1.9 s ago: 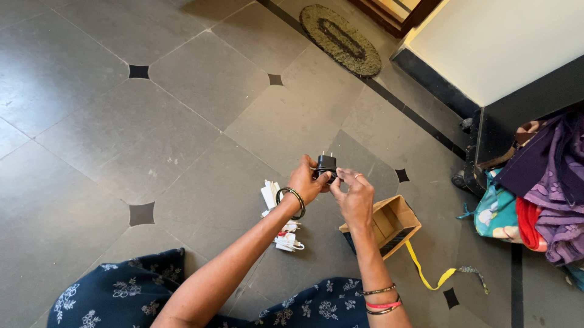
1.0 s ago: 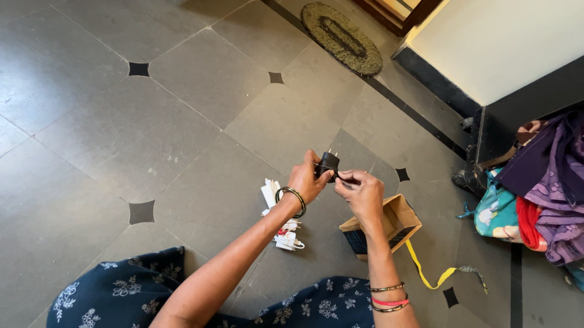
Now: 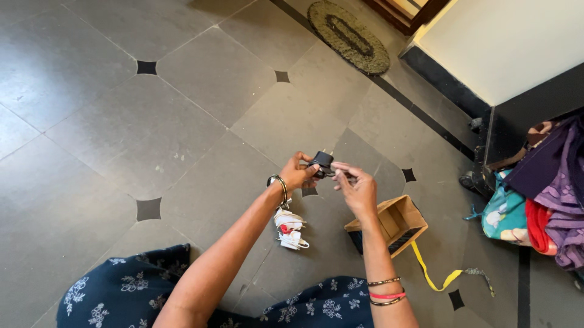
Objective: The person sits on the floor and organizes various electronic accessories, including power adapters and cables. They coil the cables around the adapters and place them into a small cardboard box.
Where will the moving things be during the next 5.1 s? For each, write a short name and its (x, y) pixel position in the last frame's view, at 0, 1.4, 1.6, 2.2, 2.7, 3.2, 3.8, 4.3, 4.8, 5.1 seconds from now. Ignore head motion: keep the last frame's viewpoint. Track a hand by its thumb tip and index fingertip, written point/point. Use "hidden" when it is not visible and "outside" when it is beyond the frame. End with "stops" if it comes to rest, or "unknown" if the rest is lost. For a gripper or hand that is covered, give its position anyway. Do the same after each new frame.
black power adapter with cable: (322, 163) (341, 197) (342, 197) (347, 202) stops
large white charger with white cable: (277, 192) (277, 192) (284, 196) (313, 181) (338, 212) (329, 221) (318, 218) (316, 221) (327, 236) (320, 235)
left hand: (317, 166)/(312, 161) (278, 176)/(275, 170) (284, 184)/(269, 177) (298, 172)/(306, 161) (307, 174)/(318, 170) (299, 177)/(309, 168) (308, 180)/(307, 166) (299, 172)/(313, 181) (304, 186)/(320, 187) (295, 183)/(312, 176)
right hand: (338, 171)/(335, 164) (347, 192)/(348, 190) (346, 196)/(352, 191) (314, 195)/(310, 185) (324, 193)/(328, 188) (321, 197)/(324, 193) (317, 197)/(323, 183) (352, 184)/(343, 186) (370, 185)/(366, 180) (403, 193)/(400, 185)

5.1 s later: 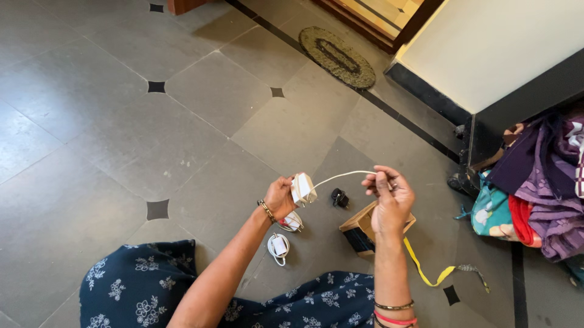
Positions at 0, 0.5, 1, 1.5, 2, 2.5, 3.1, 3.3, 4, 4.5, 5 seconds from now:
large white charger with white cable: (303, 189) (286, 167) (273, 169) (293, 160) (330, 190) (315, 169) (336, 188) (336, 188) (329, 182) (323, 176) (336, 188)
left hand: (291, 180)/(306, 173) (278, 167)/(281, 158) (269, 165)/(264, 160) (291, 159)/(282, 149) (330, 188)/(338, 164) (315, 170)/(316, 146) (335, 185)/(337, 164) (336, 183)/(339, 168) (325, 178)/(321, 168) (318, 174)/(303, 167) (334, 190)/(322, 175)
right hand: (380, 173)/(378, 167) (380, 189)/(377, 183) (466, 201)/(469, 195) (345, 213)/(345, 207) (354, 182)/(340, 169) (331, 220)/(334, 213) (312, 197)/(320, 179) (325, 194)/(334, 179) (332, 200)/(325, 198) (324, 208)/(319, 209) (373, 186)/(370, 181)

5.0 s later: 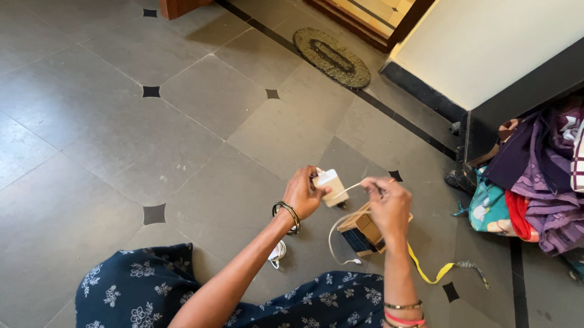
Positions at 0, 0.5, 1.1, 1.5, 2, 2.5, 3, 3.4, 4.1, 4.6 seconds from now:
large white charger with white cable: (331, 187) (341, 184) (328, 184) (339, 191) (331, 173) (337, 193) (344, 188) (329, 176) (344, 209) (340, 190)
left hand: (329, 188)/(317, 174) (330, 187)/(328, 179) (321, 187)/(317, 169) (330, 192)/(330, 176) (323, 178)/(314, 165) (329, 194)/(327, 175) (333, 190)/(333, 177) (322, 183)/(311, 169) (334, 204)/(342, 194) (323, 183)/(337, 166)
right hand: (368, 184)/(365, 179) (340, 187)/(336, 184) (350, 189)/(347, 186) (349, 176)/(348, 173) (322, 201)/(318, 205) (364, 177)/(363, 173) (342, 192)/(338, 187) (330, 209)/(325, 203) (372, 187)/(375, 181) (361, 189)/(362, 183)

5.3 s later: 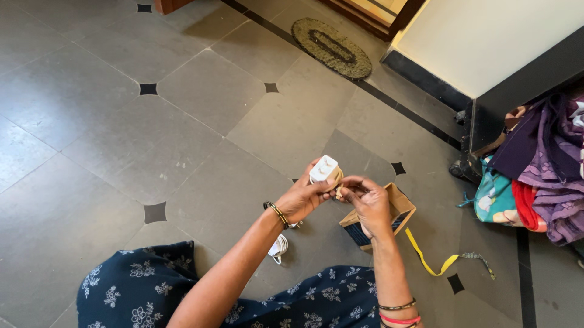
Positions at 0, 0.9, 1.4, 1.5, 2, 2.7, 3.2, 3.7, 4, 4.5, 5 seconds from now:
large white charger with white cable: (326, 173) (324, 188) (322, 187) (323, 187) (329, 187) (324, 189) (321, 186) (328, 187) (324, 183) (316, 194) (327, 207)
left hand: (329, 182)/(330, 163) (321, 169)/(329, 191) (320, 168)/(329, 190) (320, 167)/(330, 189) (323, 167)/(335, 190) (321, 171)/(327, 196) (318, 169)/(322, 194) (323, 171)/(325, 197) (315, 166)/(319, 196) (301, 184)/(293, 193) (292, 212)/(278, 205)
right hand: (341, 190)/(343, 180) (337, 202)/(338, 194) (358, 188)/(362, 175) (355, 192)/(365, 175) (370, 185)/(381, 176) (348, 198)/(342, 190) (346, 199)/(332, 187) (337, 188)/(342, 173) (334, 180)/(333, 165) (316, 194)/(318, 179) (326, 208)/(329, 194)

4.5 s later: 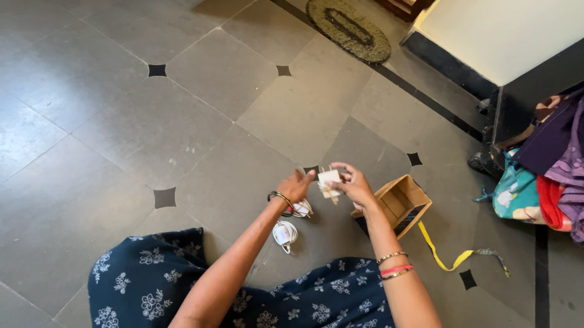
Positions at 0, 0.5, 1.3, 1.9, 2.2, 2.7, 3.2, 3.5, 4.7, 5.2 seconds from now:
large white charger with white cable: (329, 183) (341, 195) (342, 197) stops
white charger with red-tipped cable: (301, 209) (302, 205) (324, 177) (335, 168) (335, 167) (335, 169) (342, 173) (337, 171) (296, 164) (308, 151)
left hand: (313, 171)/(305, 180) (304, 199)/(289, 191) (324, 182)/(320, 169) (319, 177)/(332, 165) (316, 180)/(331, 169) (320, 182)/(335, 170) (322, 185)/(332, 178) (319, 177)/(329, 166) (292, 149)/(300, 146) (306, 144)/(307, 137)
right hand: (329, 183)/(332, 166) (338, 196)/(342, 181) (330, 186)/(337, 168) (344, 190)/(348, 167) (347, 181)/(354, 171) (343, 180)/(350, 175) (340, 190)/(344, 176) (356, 177)/(359, 173) (426, 263)/(398, 265) (330, 201)/(327, 199)

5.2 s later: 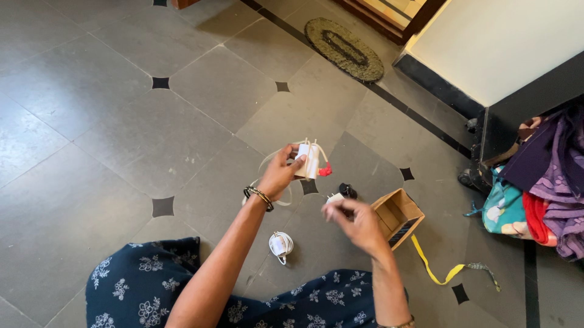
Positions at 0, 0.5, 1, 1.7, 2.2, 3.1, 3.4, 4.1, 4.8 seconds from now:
white charger with red-tipped cable: (308, 160) (314, 186) (314, 165) (335, 195) (325, 177) (347, 192) (338, 176) (344, 186) (329, 170)
left hand: (304, 157)/(305, 150) (319, 167)/(329, 173) (317, 160)/(315, 149) (340, 184)/(344, 169) (325, 174)/(320, 165) (347, 187)/(348, 177) (338, 173)/(335, 164) (347, 185)/(342, 173) (328, 167)/(319, 157)
right hand: (327, 211)/(323, 209) (328, 182)/(325, 173) (326, 222)/(323, 218) (338, 195)/(341, 180) (361, 207)/(358, 202) (358, 182)/(357, 179) (337, 193)/(331, 192) (362, 182)/(364, 180) (328, 201)/(324, 200)

